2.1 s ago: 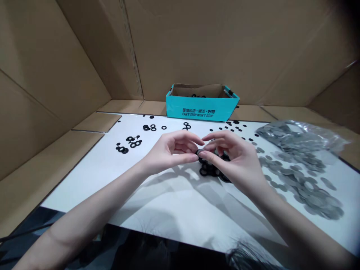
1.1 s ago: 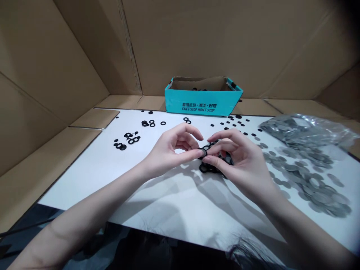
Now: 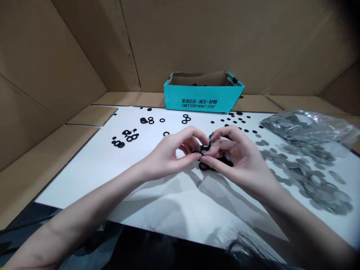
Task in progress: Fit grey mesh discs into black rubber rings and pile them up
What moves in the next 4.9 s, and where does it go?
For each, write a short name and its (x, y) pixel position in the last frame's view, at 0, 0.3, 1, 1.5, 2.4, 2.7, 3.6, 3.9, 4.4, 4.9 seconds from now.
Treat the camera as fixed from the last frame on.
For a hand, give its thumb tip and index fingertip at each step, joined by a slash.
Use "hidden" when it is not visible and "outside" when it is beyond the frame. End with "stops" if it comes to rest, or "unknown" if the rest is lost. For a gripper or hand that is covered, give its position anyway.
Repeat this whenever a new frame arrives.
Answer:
left hand: (202, 157)/(205, 148) (196, 160)/(202, 153) (194, 162)/(204, 153) (203, 158)/(206, 147) (194, 158)/(205, 153) (198, 158)/(206, 149) (195, 156)/(204, 149) (200, 156)/(208, 144) (211, 164)/(218, 142) (196, 155)/(209, 143)
right hand: (202, 156)/(215, 144) (202, 156)/(224, 149) (200, 158)/(215, 154) (204, 155)/(221, 149) (203, 156)/(221, 150) (201, 156)/(215, 143) (200, 156)/(214, 150) (200, 154)/(217, 145) (204, 154)/(211, 144) (201, 153)/(216, 147)

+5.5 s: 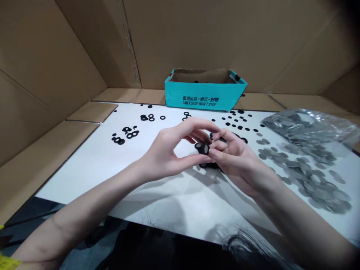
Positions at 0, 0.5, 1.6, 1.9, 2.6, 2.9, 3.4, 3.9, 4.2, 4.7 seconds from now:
black rubber ring: (204, 149) (208, 148) (232, 140) hidden hidden hidden hidden hidden hidden hidden
grey mesh disc: (205, 149) (208, 148) (232, 140) hidden hidden hidden hidden hidden hidden hidden
black rubber ring: (166, 132) (166, 132) (166, 132) (166, 132) (164, 132) (165, 132) (203, 146) (200, 142) (200, 144) (201, 148)
grey mesh disc: hidden hidden hidden hidden (296, 160) (306, 151) (206, 142) (200, 144) (201, 146) (201, 149)
left hand: (213, 162)/(221, 137) (210, 157)/(222, 137) (159, 119)/(164, 112) (165, 131)/(171, 125) (163, 132)/(168, 126) (165, 131)/(168, 127) (196, 146)/(197, 139) (203, 150)/(203, 135) (202, 148)/(202, 135) (201, 149)/(200, 134)
right hand: (208, 149)/(217, 141) (203, 150)/(216, 138) (228, 136)/(233, 141) (248, 136)/(246, 137) (297, 159)/(298, 158) (312, 152)/(312, 151) (209, 141)/(209, 137) (201, 142)/(204, 136) (199, 148)/(207, 137) (203, 152)/(216, 141)

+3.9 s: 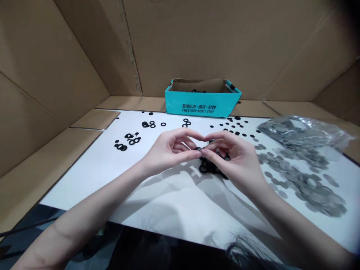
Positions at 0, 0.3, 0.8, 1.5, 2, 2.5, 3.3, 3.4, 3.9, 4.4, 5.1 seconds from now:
black rubber ring: (199, 151) (199, 152) (200, 155) (201, 160) (200, 159) (195, 162) (196, 162) (196, 161) (199, 163) (200, 159) (206, 162)
grey mesh disc: (200, 150) (201, 152) (201, 155) (201, 160) (201, 160) (196, 162) (197, 162) (197, 161) (200, 163) (200, 159) (207, 162)
left hand: (202, 156)/(202, 142) (202, 154)/(201, 142) (201, 155)/(199, 142) (197, 160)/(201, 153) (202, 161)/(207, 152) (192, 163)/(205, 157) (194, 164)/(203, 158) (194, 163)/(202, 156) (196, 163)/(202, 159) (199, 161)/(202, 154) (209, 169)/(226, 148)
right hand: (201, 149)/(203, 143) (199, 154)/(206, 143) (203, 158)/(214, 148) (204, 163)/(217, 155) (203, 161)/(215, 152) (201, 164)/(210, 157) (199, 163)/(215, 157) (200, 162)/(217, 157) (205, 160)/(229, 159) (204, 161)/(220, 155) (211, 161)/(213, 150)

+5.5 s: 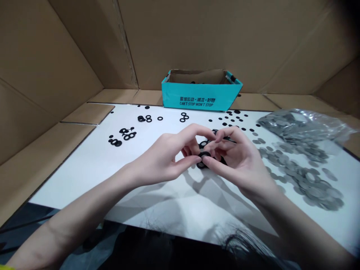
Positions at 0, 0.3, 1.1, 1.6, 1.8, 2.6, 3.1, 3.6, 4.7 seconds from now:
black rubber ring: (205, 155) (203, 158) (203, 158) (206, 151) (204, 155) (204, 157) (207, 158) (233, 140) hidden
grey mesh disc: (205, 155) (203, 158) (203, 158) (206, 151) (204, 155) (204, 157) (207, 158) (233, 140) hidden
left hand: (200, 159)/(216, 143) (198, 160)/(215, 145) (195, 163)/(215, 146) (204, 159)/(213, 141) (201, 161)/(211, 145) (201, 162)/(210, 147) (194, 148)/(205, 137) (148, 121)/(153, 116) (150, 124)/(154, 120)
right hand: (198, 160)/(218, 144) (199, 161)/(213, 147) (199, 160)/(214, 147) (202, 151)/(220, 139) (200, 156)/(220, 142) (201, 159)/(216, 144) (208, 157)/(210, 149) (236, 139)/(234, 139) (309, 155)/(320, 157)

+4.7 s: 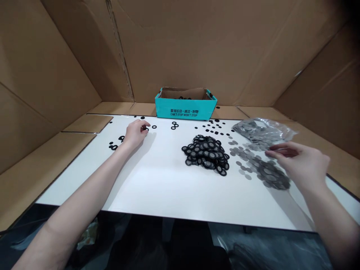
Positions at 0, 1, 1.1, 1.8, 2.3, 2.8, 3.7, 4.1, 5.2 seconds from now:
black rubber ring: (146, 129) (172, 138) (176, 138) (181, 142) (180, 142) (180, 144) (180, 144) (179, 147) (178, 149)
grey mesh disc: (268, 151) (196, 136) (188, 139) (183, 144) (183, 145) (182, 148) (183, 148) (182, 152) (180, 153)
left hand: (146, 132)/(150, 128) (176, 139)/(175, 136) (179, 142)/(179, 137) (185, 150)/(185, 135) (182, 145)/(182, 136) (183, 149)/(185, 140) (184, 150)/(187, 142) (181, 154)/(187, 148) (180, 155)/(185, 146)
right hand: (266, 151)/(272, 152) (196, 138)/(201, 134) (186, 139)/(192, 135) (185, 141)/(185, 140) (185, 147)/(188, 142) (185, 150)/(192, 143) (183, 151)/(191, 146) (184, 151)/(199, 148) (185, 152)/(195, 148)

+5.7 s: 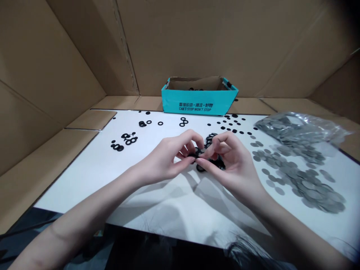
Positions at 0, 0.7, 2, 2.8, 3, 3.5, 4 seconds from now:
black rubber ring: (193, 156) (197, 154) (194, 153) (201, 153) (202, 153) (197, 165) (229, 141)
grey mesh disc: (194, 156) (197, 154) (195, 153) (201, 153) (202, 153) (197, 165) (229, 141)
left hand: (193, 158)/(200, 152) (200, 162)/(208, 145) (197, 158)/(202, 141) (204, 160)/(215, 143) (204, 158)/(206, 143) (190, 162)/(211, 156) (149, 124)/(151, 117)
right hand: (199, 157)/(213, 153) (198, 156)/(213, 146) (199, 154)/(215, 148) (199, 154)/(211, 144) (199, 153)/(216, 143) (196, 166)/(202, 159) (231, 141)/(230, 143)

